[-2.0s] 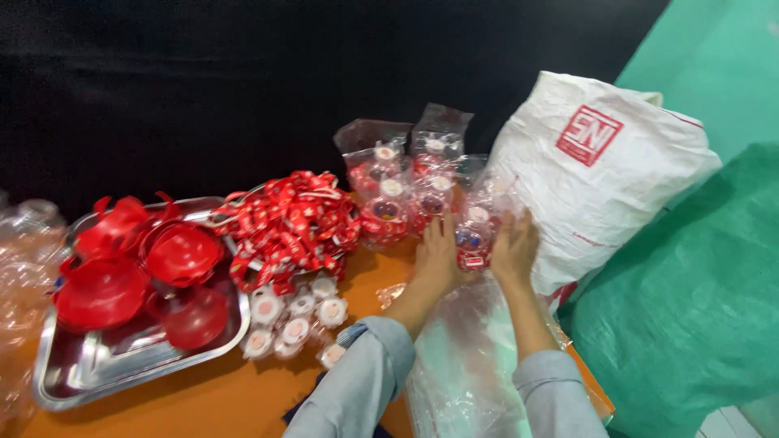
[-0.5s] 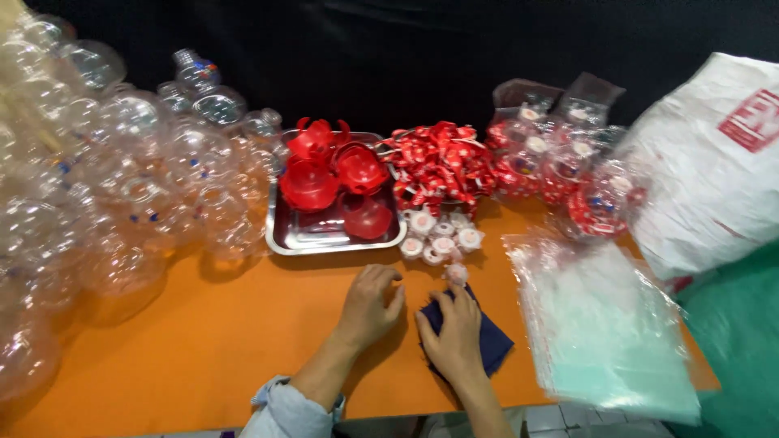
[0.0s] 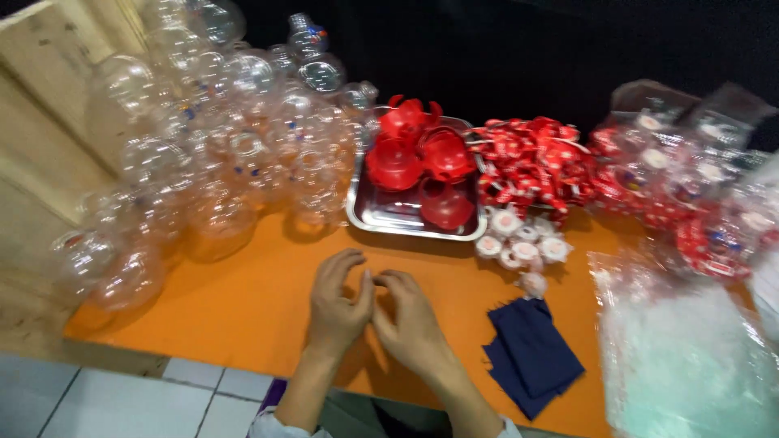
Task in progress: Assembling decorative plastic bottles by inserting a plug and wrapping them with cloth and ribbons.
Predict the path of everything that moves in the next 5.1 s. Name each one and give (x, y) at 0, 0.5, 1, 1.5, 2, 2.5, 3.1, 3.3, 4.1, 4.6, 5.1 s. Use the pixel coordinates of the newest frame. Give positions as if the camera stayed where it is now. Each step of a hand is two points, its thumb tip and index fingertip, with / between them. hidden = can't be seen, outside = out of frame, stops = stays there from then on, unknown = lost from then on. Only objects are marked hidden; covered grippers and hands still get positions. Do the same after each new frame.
clear snowman-shaped plastic bottle: (314, 201) (314, 201) (316, 183) (313, 194) (379, 255) (451, 295) stops
navy blue cloth: (533, 355) (533, 355) (533, 355) (533, 355) (533, 355) (533, 355) (533, 355) (505, 347) (518, 340) (507, 353) (514, 342)
left hand: (367, 272)/(365, 259) (306, 223)/(276, 187) (313, 210)/(282, 172) (314, 219)/(283, 181) (370, 282)/(349, 235) (435, 319)/(430, 272) (431, 355)/(436, 332) (466, 397)/(467, 375) (508, 362)/(501, 369) (481, 385)/(473, 363) (469, 385)/(467, 345)
right hand: (374, 303)/(373, 280) (313, 217)/(337, 181) (315, 202)/(337, 164) (313, 207)/(327, 177) (407, 285)/(399, 237) (473, 331)/(484, 277) (541, 339)/(573, 321) (519, 349)/(535, 344) (531, 342)/(540, 334) (532, 350)/(505, 347) (539, 346)/(528, 327)

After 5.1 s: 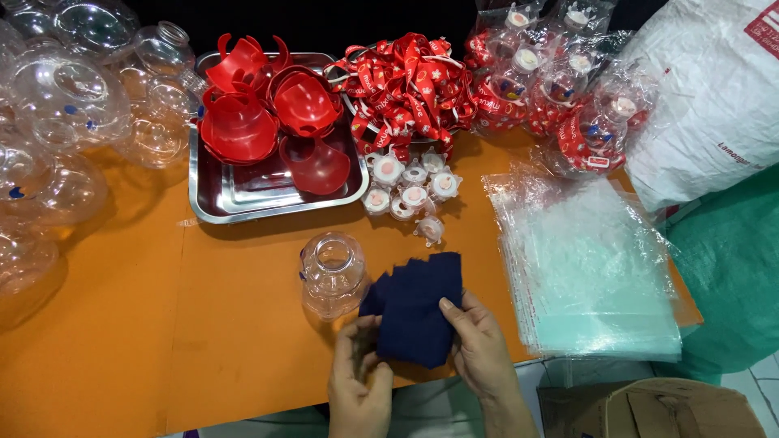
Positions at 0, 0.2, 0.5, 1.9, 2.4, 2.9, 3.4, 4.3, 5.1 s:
clear snowman-shaped plastic bottle: (333, 275) (333, 275) (333, 275) (300, 265) (315, 287) (309, 282) (329, 231) (284, 211) (300, 236)
navy blue cloth: (415, 309) (419, 307) (411, 320) (335, 295) (342, 276) (331, 303) (348, 266) (305, 224) (328, 227)
left hand: (382, 364)/(373, 322) (392, 351)/(373, 317) (400, 340)/(401, 324) (309, 267)/(308, 249) (307, 288)/(320, 268) (305, 287)/(317, 261) (321, 226)/(337, 217) (270, 214)/(297, 198) (248, 204)/(302, 185)
right hand: (444, 301)/(432, 281) (448, 301)/(436, 281) (433, 309)/(420, 290) (315, 339)/(344, 280) (336, 295)/(338, 260) (337, 318)/(338, 283) (339, 292)/(362, 239) (298, 266)/(317, 220) (342, 231)/(326, 217)

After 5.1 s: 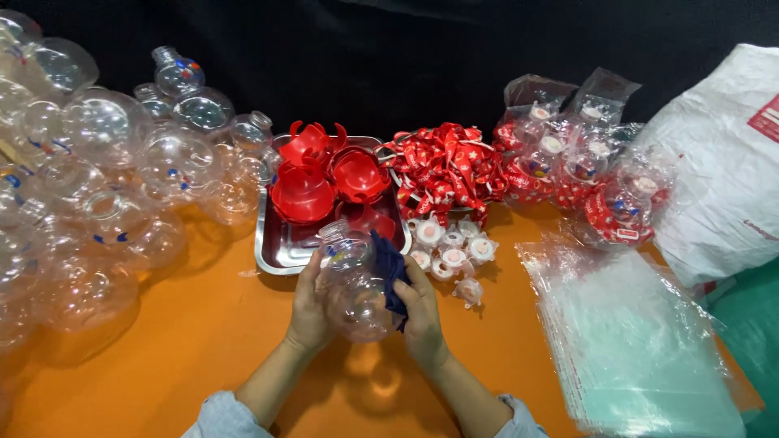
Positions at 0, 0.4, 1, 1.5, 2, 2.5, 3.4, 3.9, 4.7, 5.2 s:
clear snowman-shaped plastic bottle: (355, 286) (372, 293) (376, 269) (351, 289) (352, 281) (350, 280) (349, 295) (359, 302) (382, 293) (393, 291)
navy blue cloth: (389, 275) (402, 289) (404, 303) (382, 286) (378, 282) (387, 272) (395, 281) (382, 284) (400, 275) (416, 268)
left hand: (316, 254)/(360, 240) (348, 268)/(375, 262) (392, 300)/(353, 254) (370, 296)/(343, 252) (364, 281)/(350, 258) (365, 280)/(347, 251) (309, 260)/(343, 250) (331, 279)/(356, 278) (400, 320)/(376, 252) (411, 339)/(381, 256)
right hand: (397, 282)/(381, 269) (401, 266)/(375, 262) (417, 270)/(381, 265) (403, 301)/(383, 262) (376, 307)/(377, 265) (366, 312)/(388, 265) (405, 304)/(391, 263) (382, 305)/(369, 283) (394, 292)/(400, 254) (418, 270)/(411, 248)

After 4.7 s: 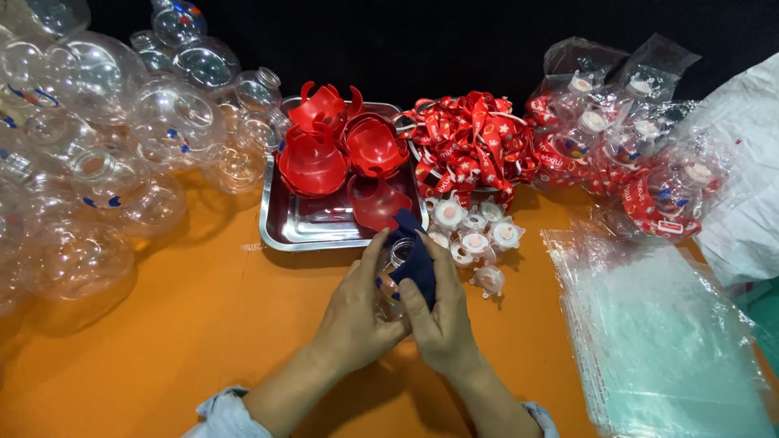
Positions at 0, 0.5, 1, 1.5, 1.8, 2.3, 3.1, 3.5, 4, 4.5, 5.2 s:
clear snowman-shaped plastic bottle: (393, 277) (406, 276) (390, 269) (386, 291) (402, 301) (406, 299) (398, 316) (390, 313) (377, 291) (391, 270) (387, 260)
navy blue cloth: (415, 259) (433, 251) (413, 249) (409, 252) (427, 258) (426, 254) (422, 269) (406, 260) (408, 258) (424, 276) (410, 287)
left hand: (412, 308)/(389, 232) (423, 329)/(394, 237) (410, 305)/(395, 257) (401, 318)/(401, 256) (414, 330)/(412, 290) (415, 328)/(421, 288) (411, 358)/(392, 309) (405, 338)/(399, 297) (408, 312)/(394, 289) (405, 302)/(394, 264) (387, 281)/(385, 263)
right hand: (408, 279)/(416, 235) (435, 255)/(428, 229) (405, 285)/(427, 229) (406, 277)/(414, 231) (438, 263)/(430, 230) (447, 259)/(435, 226) (431, 274)/(415, 262) (409, 294)/(389, 275) (424, 305)/(392, 282) (433, 278)/(418, 257) (414, 291)/(410, 270)

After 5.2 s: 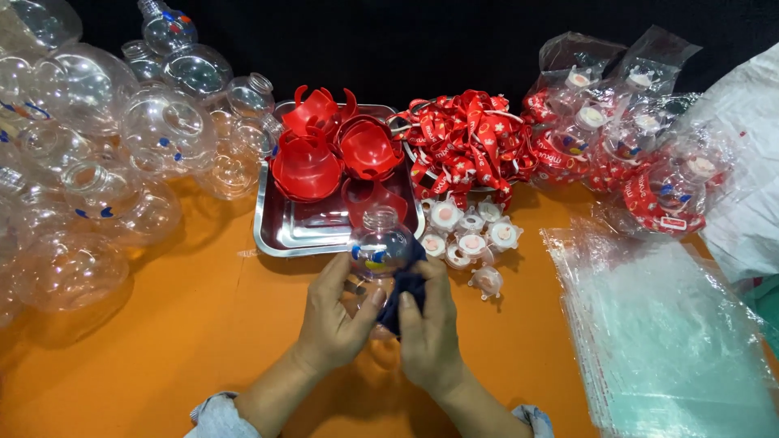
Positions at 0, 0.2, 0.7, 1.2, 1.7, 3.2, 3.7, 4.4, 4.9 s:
clear snowman-shaped plastic bottle: (379, 265) (385, 284) (396, 295) (372, 261) (361, 252) (359, 285) (340, 266) (340, 284) (349, 286)
navy blue cloth: (403, 292) (418, 296) (426, 310) (405, 275) (404, 268) (405, 263) (382, 268) (396, 289) (408, 275)
left hand: (379, 287)/(377, 268) (374, 301)/(386, 266) (377, 308)/(393, 264) (381, 278)/(374, 251) (356, 266)/(357, 242) (374, 285)/(361, 253) (351, 267)/(356, 235) (287, 247)/(345, 237) (283, 255)/(327, 237)
right hand: (407, 296)/(403, 275) (420, 287)/(403, 267) (424, 271)/(387, 277) (396, 291)/(398, 255) (403, 289)/(400, 245) (407, 283)/(431, 235) (362, 308)/(384, 263) (367, 347)/(412, 253) (423, 290)/(414, 257)

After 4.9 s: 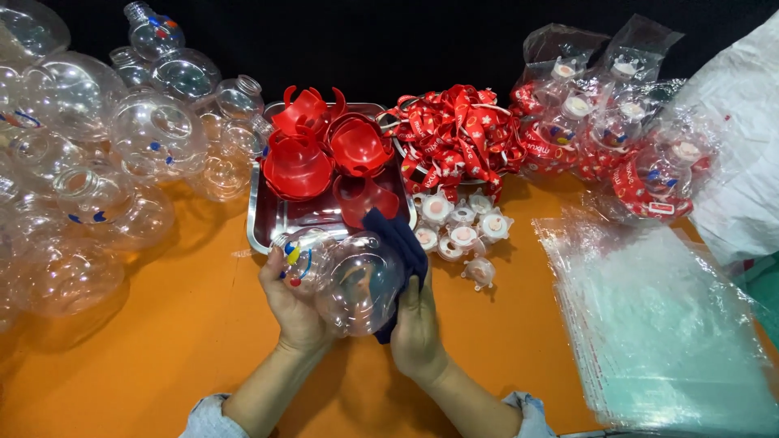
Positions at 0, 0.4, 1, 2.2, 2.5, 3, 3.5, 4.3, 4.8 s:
clear snowman-shaped plastic bottle: (342, 277) (356, 281) (374, 302) (363, 284) (361, 283) (351, 279) (358, 295) (365, 290) (367, 282)
navy blue cloth: (400, 265) (381, 294) (402, 286) (433, 246) (404, 244) (377, 255) (391, 302) (411, 315) (414, 287)
left hand: (276, 249)/(319, 230) (290, 253)/(335, 232) (364, 266)/(373, 261) (373, 259)/(353, 252) (366, 253)/(350, 251) (360, 252)/(343, 251) (354, 285)/(358, 247) (328, 276)/(347, 235) (381, 296)/(353, 247)
right hand: (416, 279)/(406, 248) (403, 254)/(365, 262) (409, 251)/(376, 265) (438, 249)/(431, 236) (432, 269)/(424, 223) (394, 279)/(367, 252) (386, 286)/(374, 272) (394, 260)/(361, 255) (432, 260)/(394, 254)

